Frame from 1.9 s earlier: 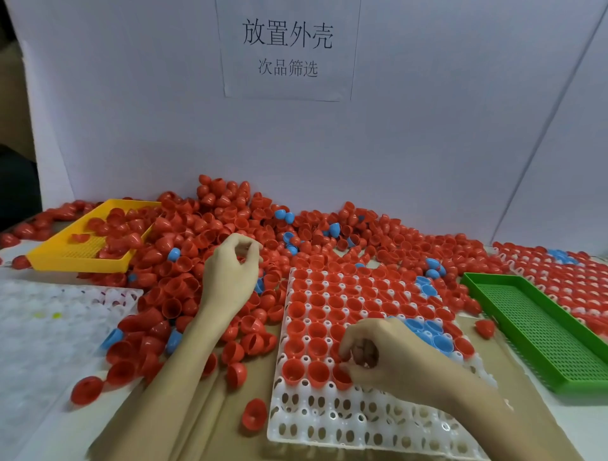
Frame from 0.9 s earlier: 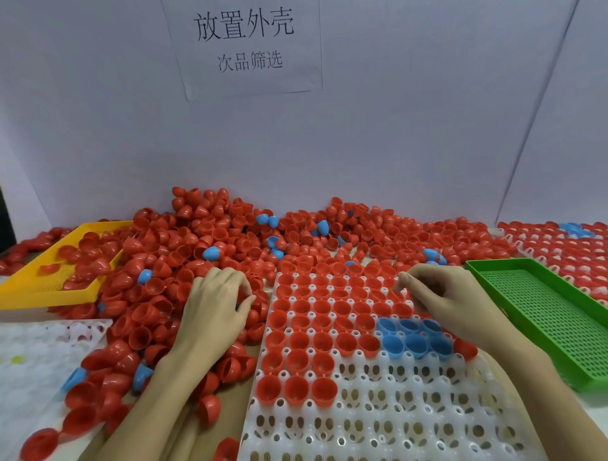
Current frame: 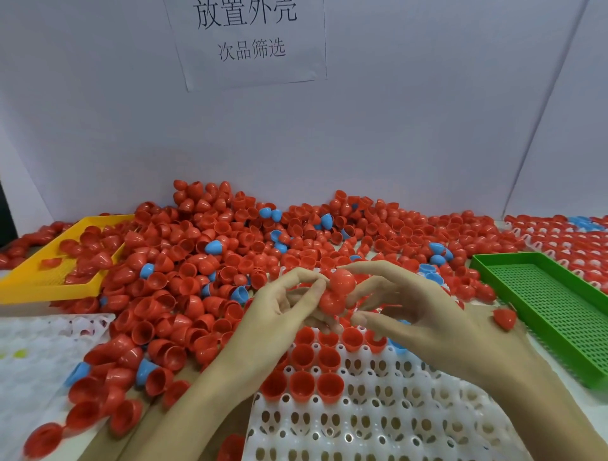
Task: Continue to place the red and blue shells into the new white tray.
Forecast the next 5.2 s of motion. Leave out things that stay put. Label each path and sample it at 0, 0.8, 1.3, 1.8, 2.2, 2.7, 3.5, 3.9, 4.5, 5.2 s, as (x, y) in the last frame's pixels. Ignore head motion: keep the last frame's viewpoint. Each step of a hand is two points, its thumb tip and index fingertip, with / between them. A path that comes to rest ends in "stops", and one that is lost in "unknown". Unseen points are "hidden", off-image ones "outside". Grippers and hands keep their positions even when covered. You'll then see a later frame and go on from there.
red hinged shell pair: (336, 291) (344, 296) (366, 331) (357, 377) stops
red hinged shell pair: hidden hidden hidden hidden hidden hidden (335, 286) (354, 321) (366, 303) (386, 377)
left hand: (324, 282)/(338, 287) (335, 285)/(342, 294) (321, 283)/(328, 292) (343, 326)/(335, 326) (374, 385)/(365, 373) (284, 234)/(299, 228) (347, 277)/(344, 283) (350, 287)/(364, 296) (363, 310)/(340, 284) (336, 318)/(336, 318)
right hand: (356, 316)/(345, 269) (367, 290)/(353, 280) (355, 326)/(359, 322) (355, 353)/(360, 353) (427, 267)/(415, 288) (422, 269)/(418, 292) (397, 282)/(383, 261) (365, 316)/(352, 282) (372, 308)/(360, 299) (402, 311)/(402, 330)

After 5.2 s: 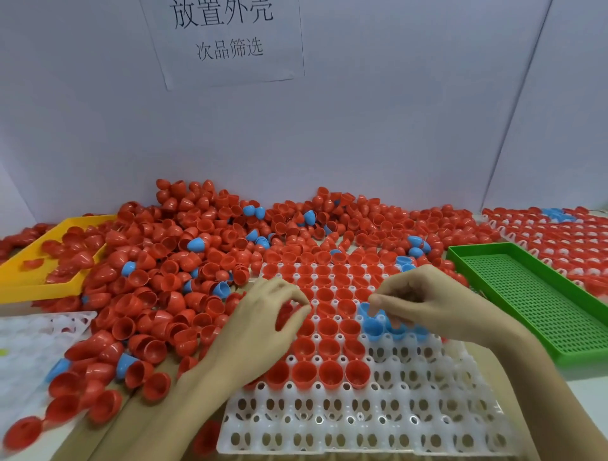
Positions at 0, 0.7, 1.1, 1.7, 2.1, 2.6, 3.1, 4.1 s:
red hinged shell pair: hidden hidden hidden (292, 242) (336, 317) (340, 288) (336, 301) hidden
left hand: (310, 307)/(310, 308) (271, 228)/(273, 222) (277, 229)/(276, 230) (297, 249)/(288, 244) (338, 322)/(337, 313) (329, 290)/(326, 296) (331, 282)/(337, 312) (341, 320)/(333, 332)
right hand: (370, 299)/(372, 316) (383, 269)/(383, 294) (383, 265)/(384, 292) (384, 265)/(382, 286) (346, 314)/(334, 296) (354, 291)/(346, 304) (346, 298)/(343, 281) (370, 294)/(382, 317)

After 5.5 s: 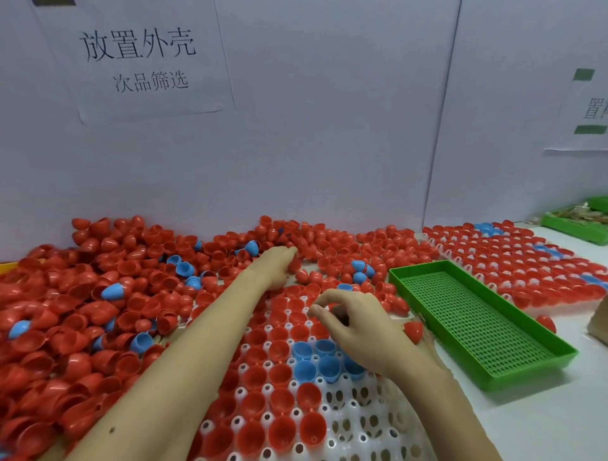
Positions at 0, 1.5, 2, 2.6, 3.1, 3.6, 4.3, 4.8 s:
red hinged shell pair: (294, 262) (244, 347) (281, 332) (194, 314) hidden hidden hidden hidden
blue hinged shell pair: (251, 248) (251, 248) (251, 248) (251, 248) (251, 248) (252, 244) (275, 325) (281, 357)
left hand: (283, 269)/(294, 253) (222, 301)/(253, 338) (280, 358)/(265, 318) (214, 323)/(197, 306) (238, 253)/(235, 252) (259, 253)/(251, 247) (286, 354)/(275, 346) (286, 369)/(277, 341)
right hand: (314, 305)/(312, 314) (268, 353)/(245, 336) (289, 335)/(285, 329) (319, 279)/(301, 304) (314, 288)/(305, 315) (318, 286)/(312, 312) (291, 316)/(282, 297) (279, 336)/(280, 342)

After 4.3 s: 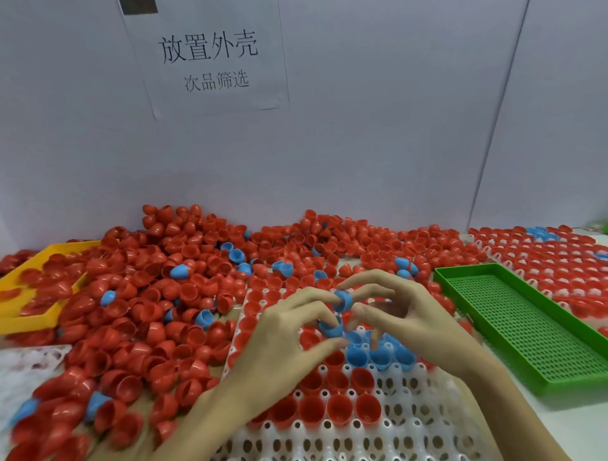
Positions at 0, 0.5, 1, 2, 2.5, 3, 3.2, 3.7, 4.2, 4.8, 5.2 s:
blue hinged shell pair: (336, 313) (341, 342) (395, 379) (394, 395) stops
red hinged shell pair: hidden hidden hidden hidden hidden (314, 279) (334, 312) (347, 332) (428, 403) (440, 409) (437, 411)
left hand: (346, 340)/(336, 332) (347, 353)/(341, 327) (368, 370)/(355, 356) (306, 252)/(305, 251) (309, 259)/(308, 259) (309, 295)/(305, 283) (335, 328)/(327, 302) (358, 350)/(349, 315) (330, 337)/(329, 337) (333, 345)/(330, 350) (333, 345)/(329, 353)
right hand: (352, 306)/(343, 288) (340, 323)/(339, 329) (394, 368)/(398, 368) (363, 308)/(378, 338) (367, 303)/(382, 335) (373, 292)/(373, 301) (360, 304)/(349, 291) (357, 329)/(348, 325) (420, 373)/(422, 373) (417, 389)/(407, 376) (429, 416)/(424, 410)

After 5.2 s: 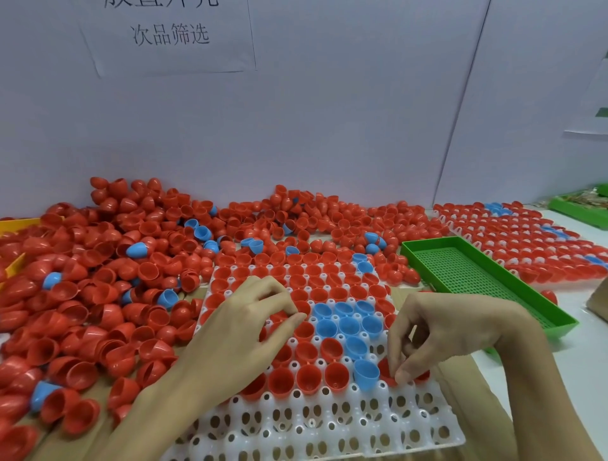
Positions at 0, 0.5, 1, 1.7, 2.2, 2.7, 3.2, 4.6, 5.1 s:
red hinged shell pair: (401, 372) (394, 351) (387, 359) stops
red hinged shell pair: hidden hidden hidden hidden (306, 265) (290, 293) (283, 288) (412, 357) (412, 357)
left hand: (302, 316)/(298, 323) (299, 316)/(293, 321) (285, 272)/(285, 277) (279, 217)/(281, 214) (301, 276)/(315, 277) (301, 293)/(295, 295) (284, 285)/(310, 317) (192, 249)/(204, 255) (209, 230)/(217, 215)
right hand: (394, 376)/(389, 371) (371, 345)/(387, 345) (355, 275)/(369, 308) (356, 256)/(363, 291) (339, 268)/(327, 236) (310, 300)/(303, 287) (310, 294)/(296, 275) (377, 283)/(388, 310) (381, 252)/(380, 284)

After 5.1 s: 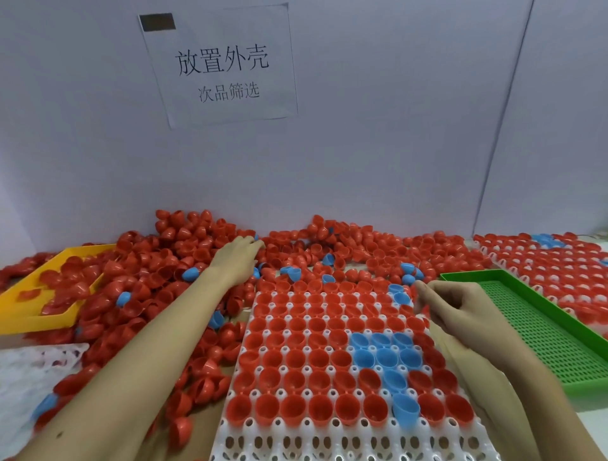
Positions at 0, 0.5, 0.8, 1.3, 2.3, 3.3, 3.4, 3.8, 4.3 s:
blue hinged shell pair: hidden (252, 243) (255, 281) (260, 290) (293, 303) (225, 458) stops
red hinged shell pair: hidden hidden hidden hidden hidden hidden hidden (223, 297) (279, 311)
left hand: (251, 257)/(259, 243) (254, 246)/(250, 234) (263, 295)/(254, 270) (243, 274)/(253, 269) (296, 321)/(286, 291) unknown
right hand: (418, 284)/(417, 316) (406, 287)/(407, 317) (394, 290)/(397, 324) (390, 292)/(382, 305) (307, 316)/(298, 301) outside/(225, 450) (214, 450)/(230, 435) (292, 318)/(292, 332) (303, 316)/(290, 303)

